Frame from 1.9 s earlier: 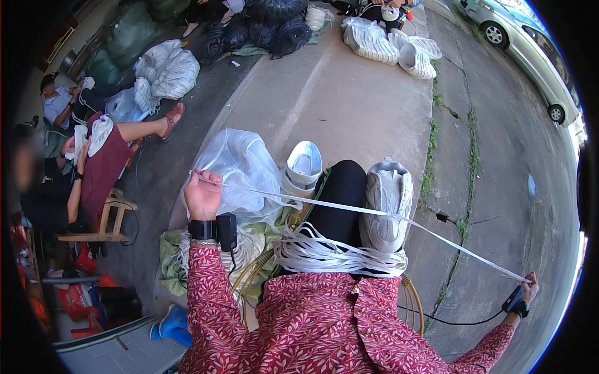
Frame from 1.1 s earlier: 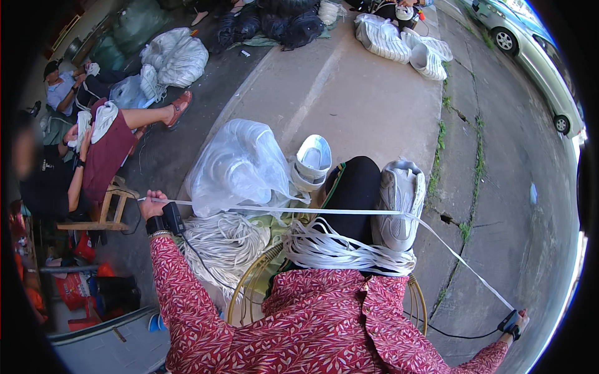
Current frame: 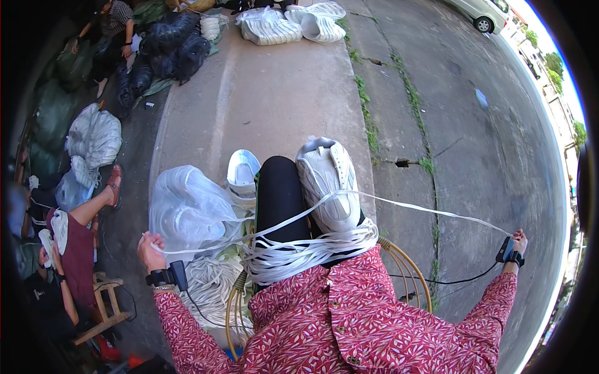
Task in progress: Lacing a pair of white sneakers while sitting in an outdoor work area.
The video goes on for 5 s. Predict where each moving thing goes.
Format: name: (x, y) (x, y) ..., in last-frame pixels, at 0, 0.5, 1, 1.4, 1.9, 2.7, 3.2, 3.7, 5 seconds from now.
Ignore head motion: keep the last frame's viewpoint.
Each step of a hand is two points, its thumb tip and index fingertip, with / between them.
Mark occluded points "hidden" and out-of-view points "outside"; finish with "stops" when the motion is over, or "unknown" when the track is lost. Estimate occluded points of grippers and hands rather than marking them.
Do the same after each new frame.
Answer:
white flat shoelace: (339, 193) (337, 196) (337, 194) (335, 196) (331, 198) (276, 227) (275, 225) (268, 220) (318, 200)
left hand: (145, 234)/(148, 232) (319, 202)/(317, 210) (317, 202)/(311, 207) (320, 203)/(314, 203) (319, 203)/(313, 204) (325, 210)/(320, 215) (326, 206)/(321, 209) (323, 199)/(316, 180) (319, 205)/(314, 192)
right hand: (522, 232)/(521, 229) (502, 222)/(500, 222) (362, 184)/(360, 190) (349, 193)/(351, 195) (341, 196)/(349, 198) (316, 192)/(318, 186) (321, 200)/(321, 190) (326, 194)/(320, 190) (324, 193)/(323, 188)

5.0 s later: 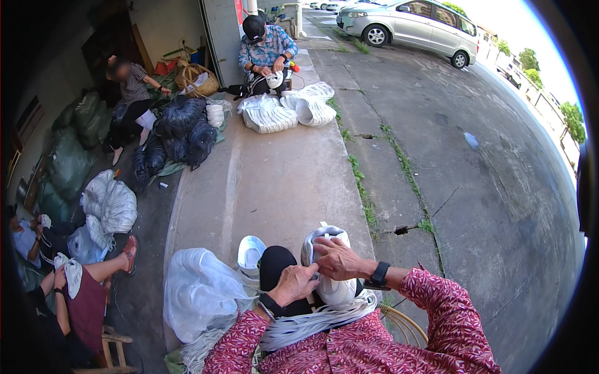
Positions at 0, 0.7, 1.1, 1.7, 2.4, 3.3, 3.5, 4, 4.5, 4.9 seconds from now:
white flat shoelace: (316, 278) (315, 281) (315, 280) (316, 279) (317, 277) (315, 276) (316, 275) (316, 279) (336, 270) (342, 272)
left hand: (318, 282)/(313, 271) (317, 285)/(311, 279) (315, 285)/(310, 279) (317, 285)/(311, 278) (317, 283)/(310, 274) (318, 281)/(310, 275) (317, 279)/(311, 276) (316, 285)/(309, 282) (328, 281)/(322, 267) (344, 283)/(340, 282)
right hand: (321, 271)/(320, 267) (317, 277)/(317, 272) (317, 277)/(318, 272) (318, 276)/(318, 272) (317, 275)/(319, 271) (316, 275)/(319, 270) (317, 275)/(319, 271) (313, 270)/(311, 263) (349, 252)/(347, 253) (349, 263)/(345, 264)

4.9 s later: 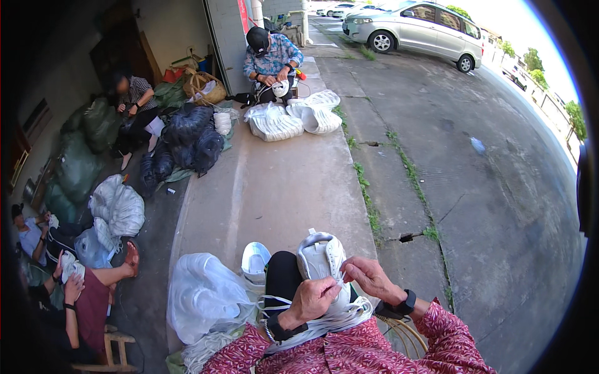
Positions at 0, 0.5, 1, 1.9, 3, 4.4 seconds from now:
white flat shoelace: (339, 280) (316, 296) (333, 278) (334, 277) (307, 285) (311, 276)
left hand: (340, 290)/(336, 289) (378, 325)/(368, 324) (328, 276)/(333, 271) (335, 276)/(338, 277) (292, 259)/(296, 263) (294, 250)/(303, 251)
right hand: (346, 270)/(343, 272) (330, 270)/(333, 266) (343, 279)/(340, 270) (340, 279)/(344, 274) (312, 266)/(311, 274) (309, 265)/(313, 270)

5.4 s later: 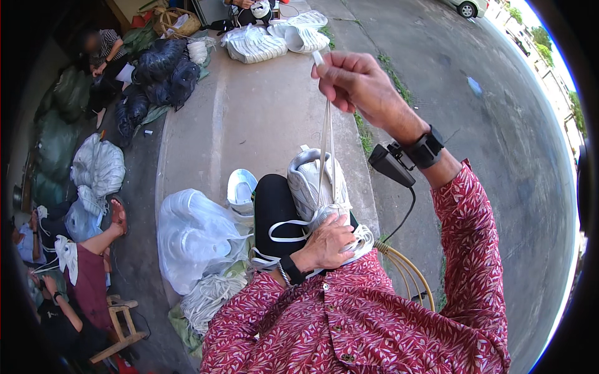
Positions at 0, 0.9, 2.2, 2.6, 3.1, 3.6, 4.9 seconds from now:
white flat shoelace: (328, 159) (322, 194) (323, 173) (321, 180) (319, 182) (317, 189) (316, 188)
left hand: (351, 255)/(353, 240) (290, 154)/(306, 173) (335, 229)/(334, 220) (317, 213)/(317, 210) (312, 214)/(311, 211) (303, 214)/(298, 213) (305, 213)/(301, 212)
right hand: (325, 65)/(317, 76) (323, 157)/(318, 151) (320, 126)/(318, 140) (323, 144)/(319, 156) (319, 146)/(317, 159) stops

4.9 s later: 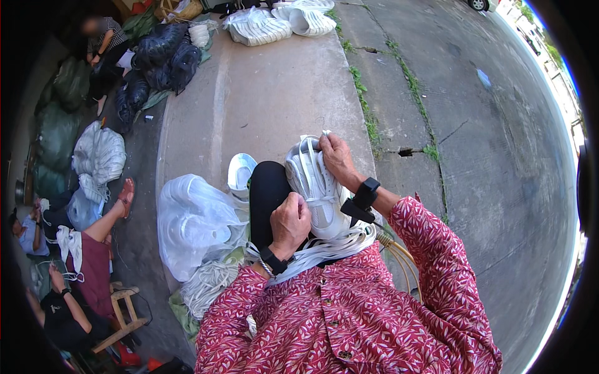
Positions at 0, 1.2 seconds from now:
white flat shoelace: (316, 178) (335, 184)
left hand: (304, 204)/(300, 203) (328, 201)/(322, 195)
right hand: (322, 137)/(320, 146) (345, 184)/(344, 197)

